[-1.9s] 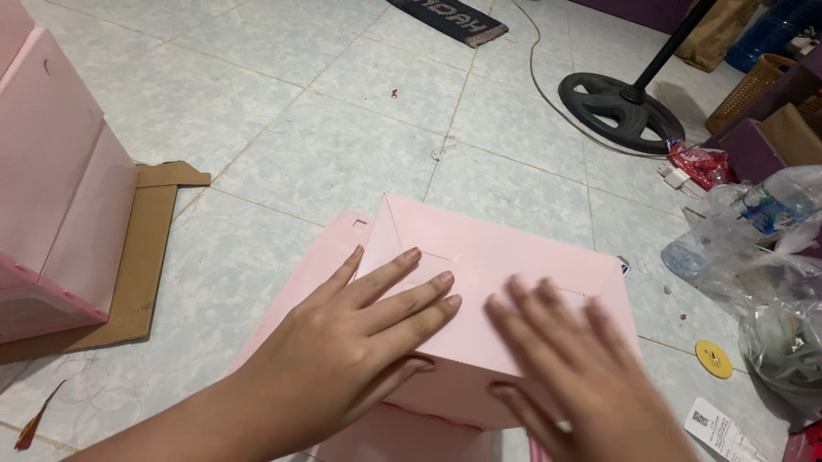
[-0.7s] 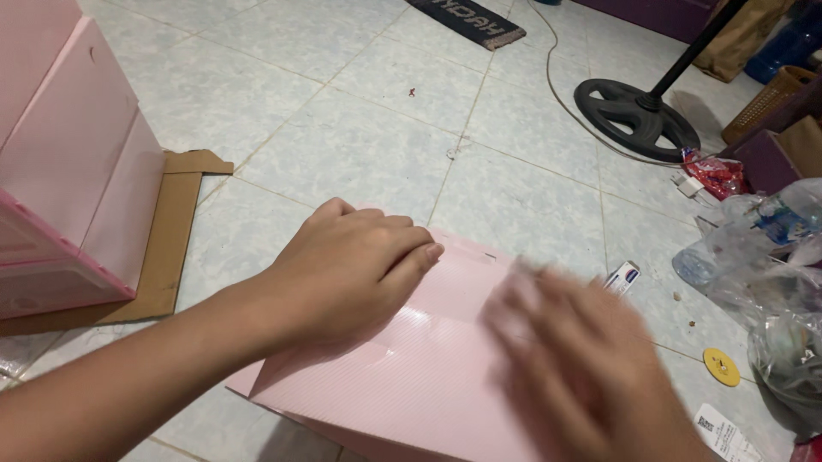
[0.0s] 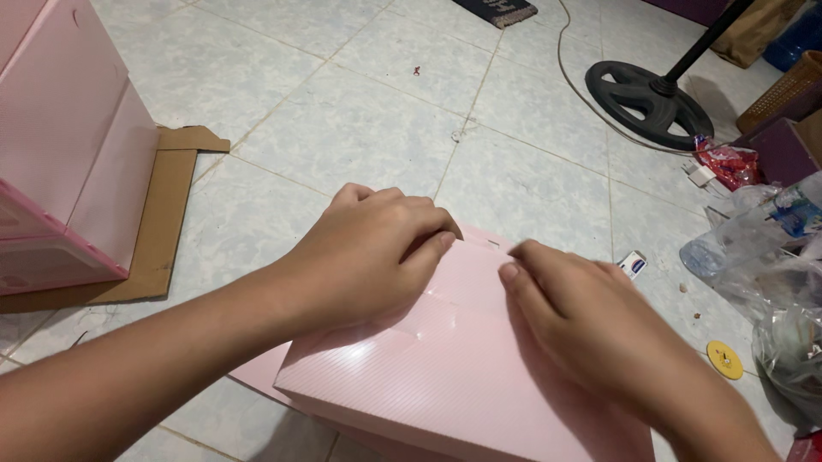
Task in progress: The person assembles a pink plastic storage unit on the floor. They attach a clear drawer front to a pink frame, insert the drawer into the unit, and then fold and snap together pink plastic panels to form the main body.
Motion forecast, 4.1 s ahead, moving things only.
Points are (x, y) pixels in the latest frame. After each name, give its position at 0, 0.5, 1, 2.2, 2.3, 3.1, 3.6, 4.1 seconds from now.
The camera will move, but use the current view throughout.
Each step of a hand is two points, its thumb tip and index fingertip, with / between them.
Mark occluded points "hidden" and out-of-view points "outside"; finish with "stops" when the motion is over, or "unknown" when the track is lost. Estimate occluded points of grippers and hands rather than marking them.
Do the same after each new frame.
pink plastic storage box with front frame: (462, 366) (461, 361) (476, 352) (483, 350) (480, 347) (474, 251) (383, 316) (401, 338)
left hand: (450, 241)/(454, 252) (449, 244)/(445, 256) (426, 220)/(409, 241) (355, 191)/(362, 216) (351, 215)/(363, 247) (367, 234)/(382, 178) (344, 250)/(398, 222) (410, 320)/(440, 316)
right hand: (492, 264)/(503, 275) (489, 260)/(489, 260) (524, 269)/(524, 280) (650, 290)/(573, 309) (660, 294)/(583, 298) (572, 331)/(582, 312) (454, 401)/(455, 370) (499, 357)/(482, 304)

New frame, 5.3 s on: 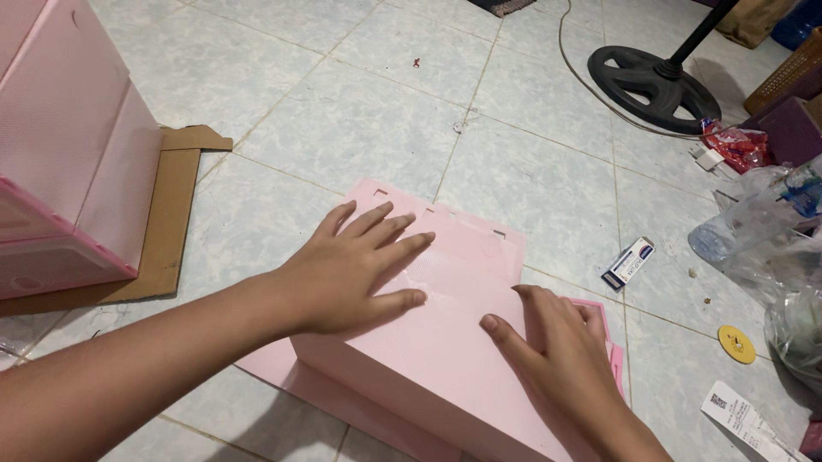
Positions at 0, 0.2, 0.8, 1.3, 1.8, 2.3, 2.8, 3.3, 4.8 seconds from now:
pink plastic storage box with front frame: (443, 346) (434, 348) (427, 348) (431, 352) (434, 352) (442, 342) (389, 277) (349, 263) outside
left hand: (421, 290)/(431, 230) (401, 257)/(413, 245) (408, 270)/(401, 268) (406, 257)/(388, 265) (393, 241)/(381, 242) (332, 233)/(332, 254) (290, 201)/(258, 172) (318, 317)/(272, 320) unknown
right hand: (482, 323)/(517, 292) (489, 320)/(512, 296) (443, 288)/(446, 308) (489, 316)/(512, 326) (531, 311)/(534, 316) (616, 295)/(562, 323) (451, 373)/(461, 321) (469, 336)/(487, 298) (51, 81)/outside

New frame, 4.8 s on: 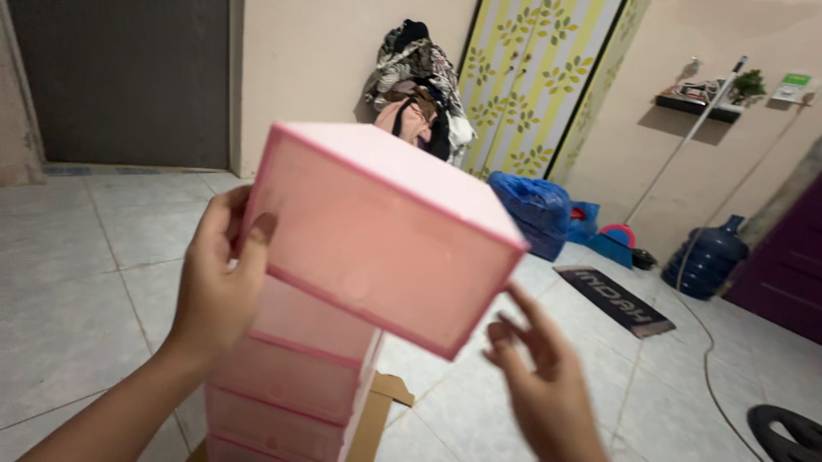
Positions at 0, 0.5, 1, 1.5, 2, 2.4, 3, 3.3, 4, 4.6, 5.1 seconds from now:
pink plastic storage box with front frame: (385, 225) (334, 173) (346, 139) (323, 116) (305, 173) stops
left hand: (268, 220)/(267, 198) (221, 193)/(214, 181) (231, 165)/(239, 156) (196, 147)/(159, 106) (562, 350)/(565, 327) (540, 399)/(530, 375) (525, 460)/(514, 432) outside/(504, 436) outside/(550, 449) outside/(733, 440) outside
right hand: (491, 334)/(510, 284) (391, 280)/(424, 234) (394, 251)/(411, 236) (389, 257)/(405, 226) (552, 358)/(565, 323) outside/(669, 433) outside outside outside outside outside

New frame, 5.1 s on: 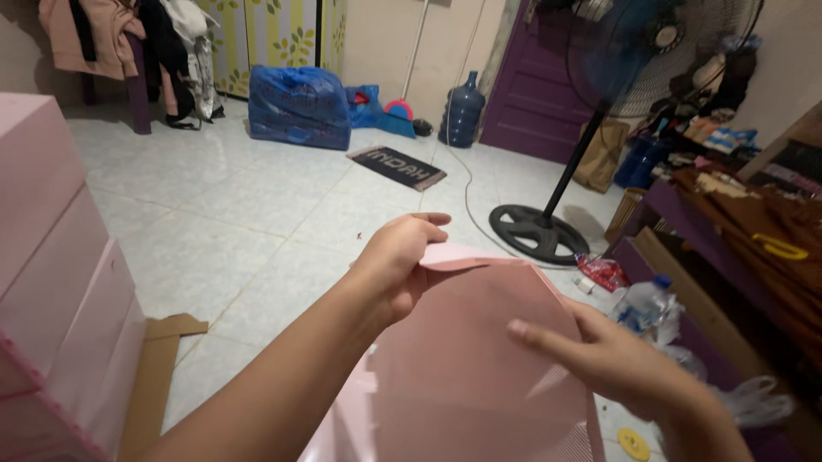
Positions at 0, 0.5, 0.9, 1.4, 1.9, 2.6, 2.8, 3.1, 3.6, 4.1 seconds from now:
pink foldable plastic box sheet: (475, 366) (442, 278) (442, 322) (484, 353) (445, 350) (438, 347) (447, 357) (450, 367) (475, 301) (451, 357)
left hand: (440, 237)/(451, 222) (567, 308)/(514, 214) (475, 388)/(471, 336) (441, 368)/(451, 353) (437, 339)/(444, 328) (447, 343)/(443, 329) (446, 366)/(452, 333) (416, 348)/(424, 332) (360, 248)/(376, 238) (361, 253)/(382, 241)
right hand: (525, 330)/(524, 301) (550, 306)/(542, 281) (502, 335)/(507, 308) (459, 331)/(490, 317) (460, 322)/(464, 332) (457, 326)/(457, 316) (452, 363)/(468, 331) (473, 385)/(495, 348) (576, 366)/(591, 328) (530, 370)/(554, 329)

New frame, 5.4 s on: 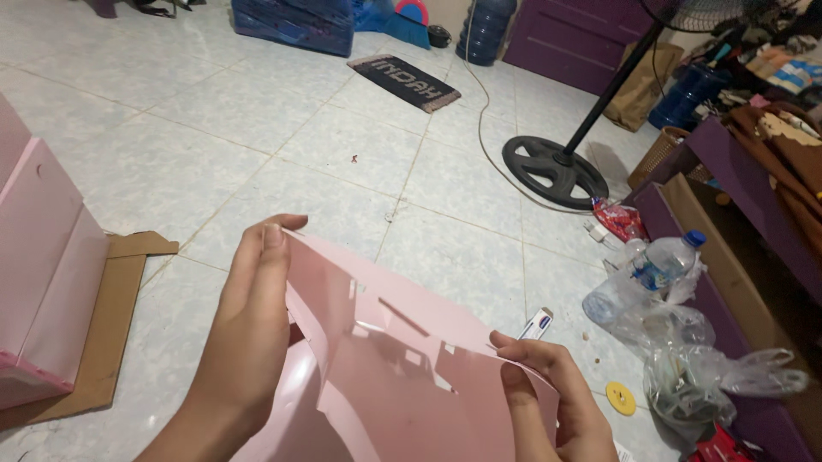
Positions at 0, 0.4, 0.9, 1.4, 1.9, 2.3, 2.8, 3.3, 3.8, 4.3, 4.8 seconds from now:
pink foldable plastic box sheet: (417, 366) (462, 341) (425, 355) (410, 341) (351, 312) (339, 287) (447, 305) (457, 310) (462, 291) (429, 289) (439, 299)
left hand: (269, 235)/(307, 230) (373, 295)/(354, 218) (342, 323)/(324, 300) (318, 269)/(335, 268) (292, 261)/(303, 257) (319, 290)/(333, 269) (318, 270)/(332, 268) (314, 247)/(329, 259) (424, 336)/(372, 231) (402, 425)/(425, 288) (455, 434)/(443, 293)
right hand: (511, 370)/(503, 361) (594, 354)/(595, 343) (550, 363)/(560, 338) (534, 352)/(540, 346) (453, 363)/(446, 323) (394, 406)/(407, 331) (616, 345)/(603, 336) (645, 354)/(625, 350) (641, 373)/(623, 354) (567, 362)/(547, 363) (508, 376)/(524, 329)

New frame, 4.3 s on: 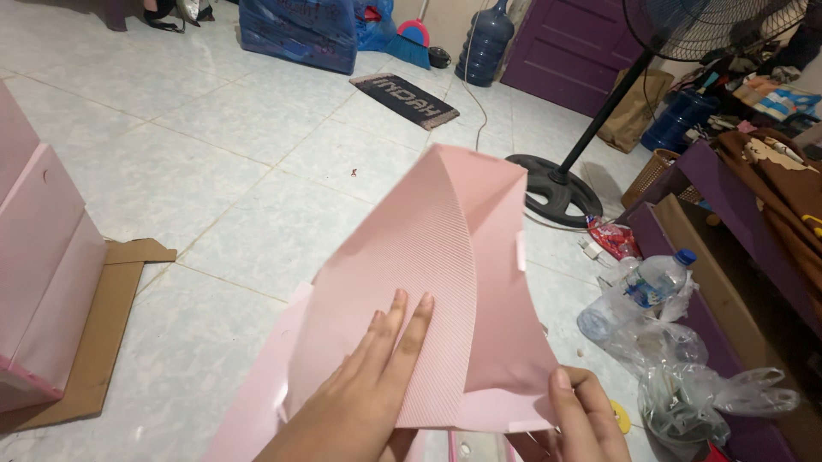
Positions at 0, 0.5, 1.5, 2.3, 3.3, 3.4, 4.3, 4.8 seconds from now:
pink foldable plastic box sheet: (430, 302) (440, 312) (406, 333) (436, 350) (442, 358) (441, 364) (470, 385) (467, 401)
left hand: (402, 437)/(427, 300) (456, 445)/(446, 306) (428, 390)/(427, 377) (424, 392)/(442, 379) (406, 396)/(421, 391) (405, 409)/(423, 408) (452, 413)/(457, 373) (412, 379)/(414, 362)
right hand: (564, 378)/(544, 379) (506, 391)/(521, 344) (472, 388)/(470, 374) (479, 393)/(477, 370) (519, 374)/(518, 359) (562, 372)/(554, 358) (468, 402)/(463, 366) (451, 406)/(448, 377)

